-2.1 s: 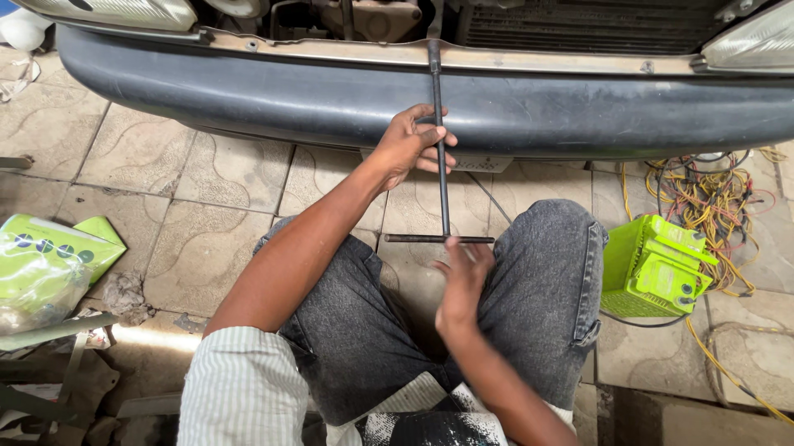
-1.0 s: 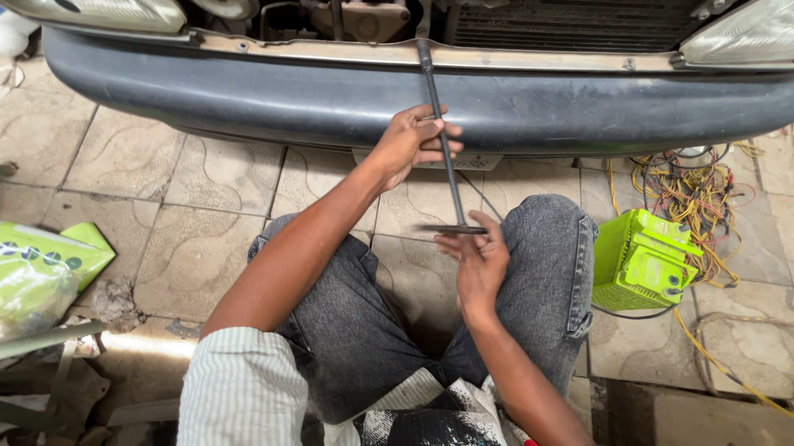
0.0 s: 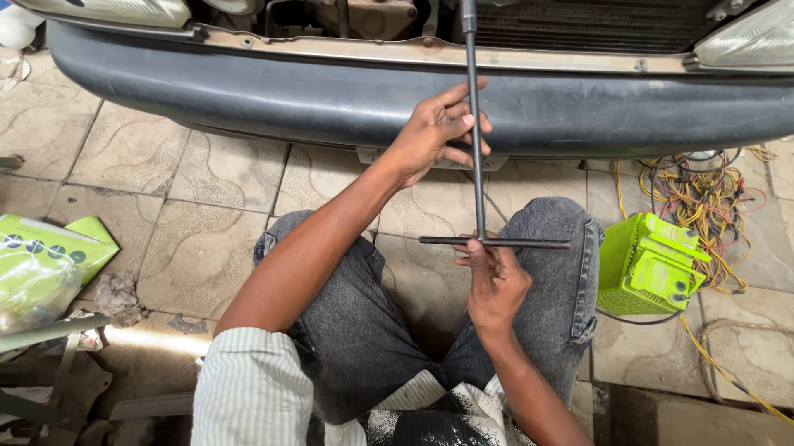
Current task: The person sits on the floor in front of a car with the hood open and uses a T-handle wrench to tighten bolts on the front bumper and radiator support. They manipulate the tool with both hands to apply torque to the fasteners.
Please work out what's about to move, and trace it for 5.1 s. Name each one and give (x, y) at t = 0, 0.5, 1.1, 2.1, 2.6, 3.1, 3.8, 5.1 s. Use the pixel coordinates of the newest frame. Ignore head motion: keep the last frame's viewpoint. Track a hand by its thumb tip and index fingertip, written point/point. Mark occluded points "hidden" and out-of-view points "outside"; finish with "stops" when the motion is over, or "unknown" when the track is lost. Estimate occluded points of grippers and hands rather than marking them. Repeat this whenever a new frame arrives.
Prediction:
black T-handle socket wrench: (476, 139) (477, 137) (476, 133) (484, 130) (473, 131) (478, 134) (452, 140) (450, 137)
left hand: (474, 118)/(483, 80) (477, 115)/(486, 81) (477, 115)/(485, 67) (480, 122)/(483, 78) (477, 116)/(487, 84) (485, 117)/(481, 83) (461, 122)/(447, 97) (458, 118)/(444, 90)
right hand: (472, 242)/(473, 232) (469, 243)/(470, 233) (479, 245)/(460, 243) (483, 254)/(534, 234) (486, 239)/(475, 238) (470, 252)/(498, 243) (454, 251)/(483, 230) (457, 243)/(473, 227)

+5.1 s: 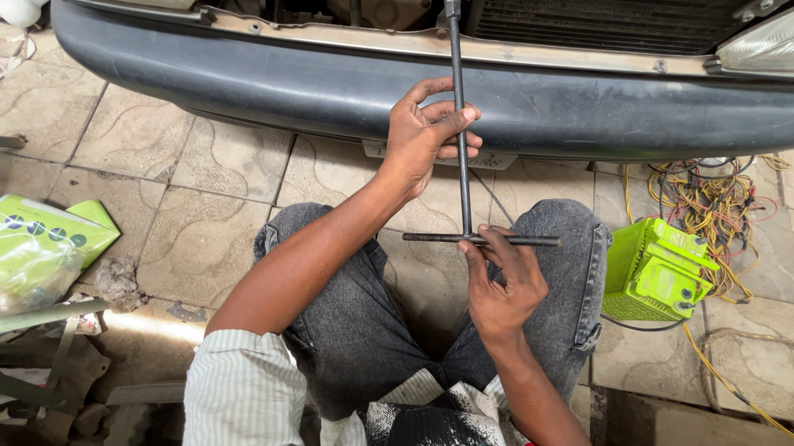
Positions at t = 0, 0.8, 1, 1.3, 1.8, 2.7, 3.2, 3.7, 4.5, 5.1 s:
black T-handle socket wrench: (462, 133) (460, 129) (456, 129) (439, 130) (425, 111) (436, 117) (441, 119) (439, 116) (436, 114) (443, 117)
left hand: (471, 113)/(457, 84) (462, 109)/(476, 80) (468, 113)/(467, 78) (466, 105)/(448, 75) (445, 71)/(452, 76) (436, 76)/(453, 59) (438, 72)/(457, 49) (434, 71)/(454, 49) (442, 73)/(442, 44) (449, 74)/(452, 52)
right hand: (465, 242)/(481, 227) (481, 246)/(490, 223) (478, 247)/(504, 232) (445, 253)/(466, 249) (422, 223)/(384, 248) (443, 230)/(412, 196) (433, 178)/(428, 170) (435, 151)/(430, 143) stops

